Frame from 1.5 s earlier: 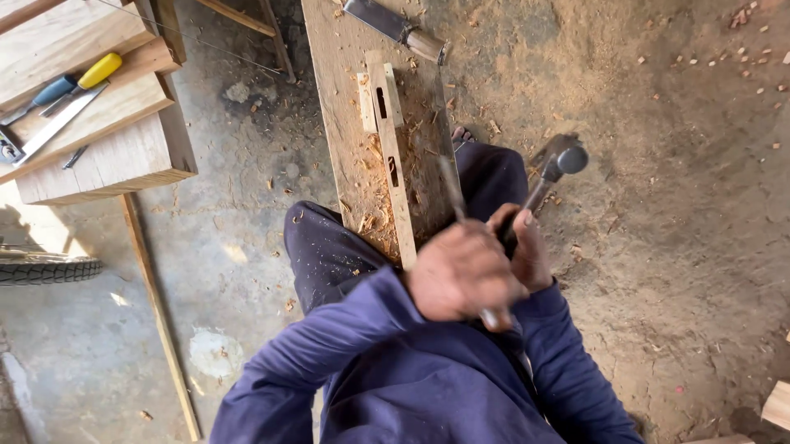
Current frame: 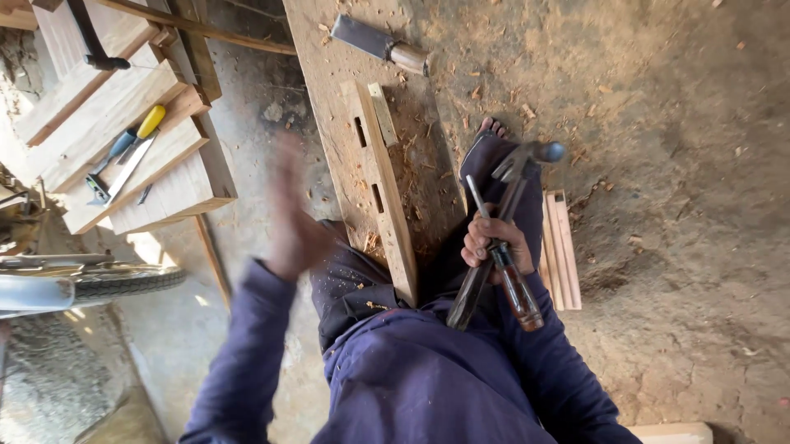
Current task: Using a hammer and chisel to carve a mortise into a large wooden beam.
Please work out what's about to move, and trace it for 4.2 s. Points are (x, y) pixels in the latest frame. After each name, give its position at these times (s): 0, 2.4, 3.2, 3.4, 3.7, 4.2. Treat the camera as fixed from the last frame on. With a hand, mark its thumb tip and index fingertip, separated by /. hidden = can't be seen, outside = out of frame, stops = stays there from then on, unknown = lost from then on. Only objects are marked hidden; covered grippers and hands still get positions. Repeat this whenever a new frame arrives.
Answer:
claw hammer with dark wooden handle: (504, 216) (608, 65) (557, 89) (590, 88) (547, 26) (451, 133)
narrow chisel with amber handle: (506, 261) (368, 201) (369, 139) (373, 137) (377, 140) (375, 202)
left hand: (358, 214)/(294, 144) (391, 197)/(379, 193) (399, 130)/(390, 137) (402, 128)/(395, 134) (405, 133)/(396, 137) (399, 205)/(382, 206)
right hand: (488, 220)/(484, 215) (546, 57)/(560, 47) (494, 104)/(515, 98) (482, 155)/(501, 142) (476, 155)/(487, 144) (474, 196)/(478, 184)

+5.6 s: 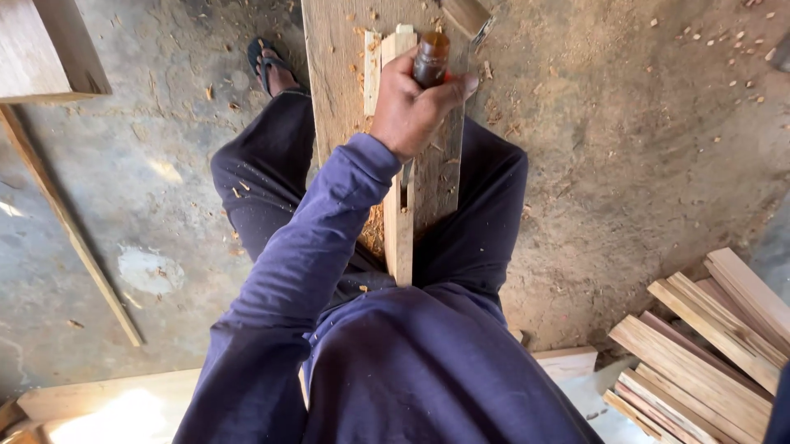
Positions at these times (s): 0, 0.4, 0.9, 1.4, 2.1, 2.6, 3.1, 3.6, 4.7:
claw hammer with dark wooden handle: (781, 52) (785, 48) (550, 131) (572, 139) (575, 59) (521, 105) (572, 239) (569, 266) outside
narrow chisel with amber handle: (425, 84) (418, 78) (424, 245) (418, 93) (432, 100) (416, 121) (424, 190) (427, 192) (457, 248)
left hand: (473, 84)/(450, 86) (465, 81)/(439, 88) (457, 257)/(446, 248) (475, 98)/(445, 101) (483, 99)/(458, 94) (467, 151)/(447, 148) (484, 202)/(447, 198) (483, 203)/(450, 198) (500, 268)/(468, 253)
right hand: (561, 135)/(556, 88) (661, 45)/(644, 48) (544, 207)/(557, 194) (558, 214)/(574, 192) (594, 121)/(593, 65) (539, 192)/(556, 180) (517, 268)/(536, 262) (518, 289)/(536, 285) outside/(682, 429)

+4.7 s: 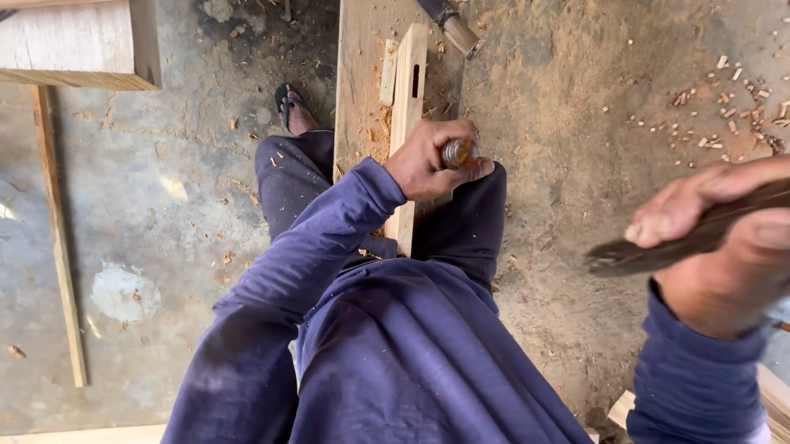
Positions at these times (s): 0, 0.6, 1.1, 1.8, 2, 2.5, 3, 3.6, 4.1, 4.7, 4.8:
claw hammer with dark wooden handle: (716, 224) (497, 173) (462, 184) (479, 120) (490, 135) (498, 140) (520, 127) (727, 208) (544, 181) (530, 217) (525, 210)
narrow chisel with amber handle: (452, 155) (441, 156) (422, 115) (373, 132) (367, 129) (370, 134) (418, 152) (423, 147) (413, 84) (417, 79) (415, 75)
left hand: (487, 171)/(460, 160) (473, 183)/(472, 160) (460, 131)/(443, 129) (422, 137)/(396, 139) (416, 133)/(393, 135) (419, 135)/(394, 138) (461, 161)/(431, 152) (470, 156)/(451, 147) (452, 90)/(440, 88) (465, 81)/(434, 89) (463, 73)/(433, 82)
right hand: (679, 221)/(642, 223) (493, 219)/(527, 222) (437, 194)/(449, 199) (459, 134)/(463, 150) (471, 150)/(473, 164) (480, 162)/(480, 171) (512, 187)/(539, 129) (569, 236)/(570, 193) (529, 221)/(539, 176) (501, 238)/(508, 231) (497, 229)/(505, 222)

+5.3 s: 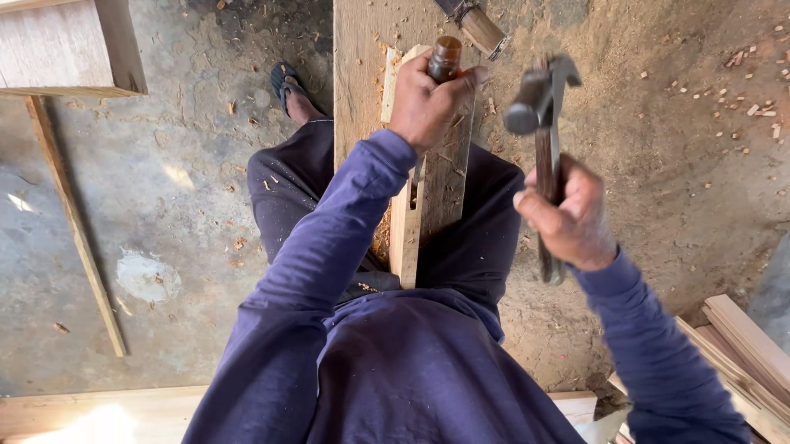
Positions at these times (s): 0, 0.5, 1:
claw hammer with dark wooden handle: (547, 160) (541, 58) (502, 100)
narrow chisel with amber handle: (436, 86) (443, 73) (421, 94)
left hand: (486, 79)/(470, 82) (485, 69)/(467, 74) (466, 101)/(460, 100)
right hand: (527, 196)/(535, 190) (540, 81)/(548, 76) (501, 143)/(511, 133)

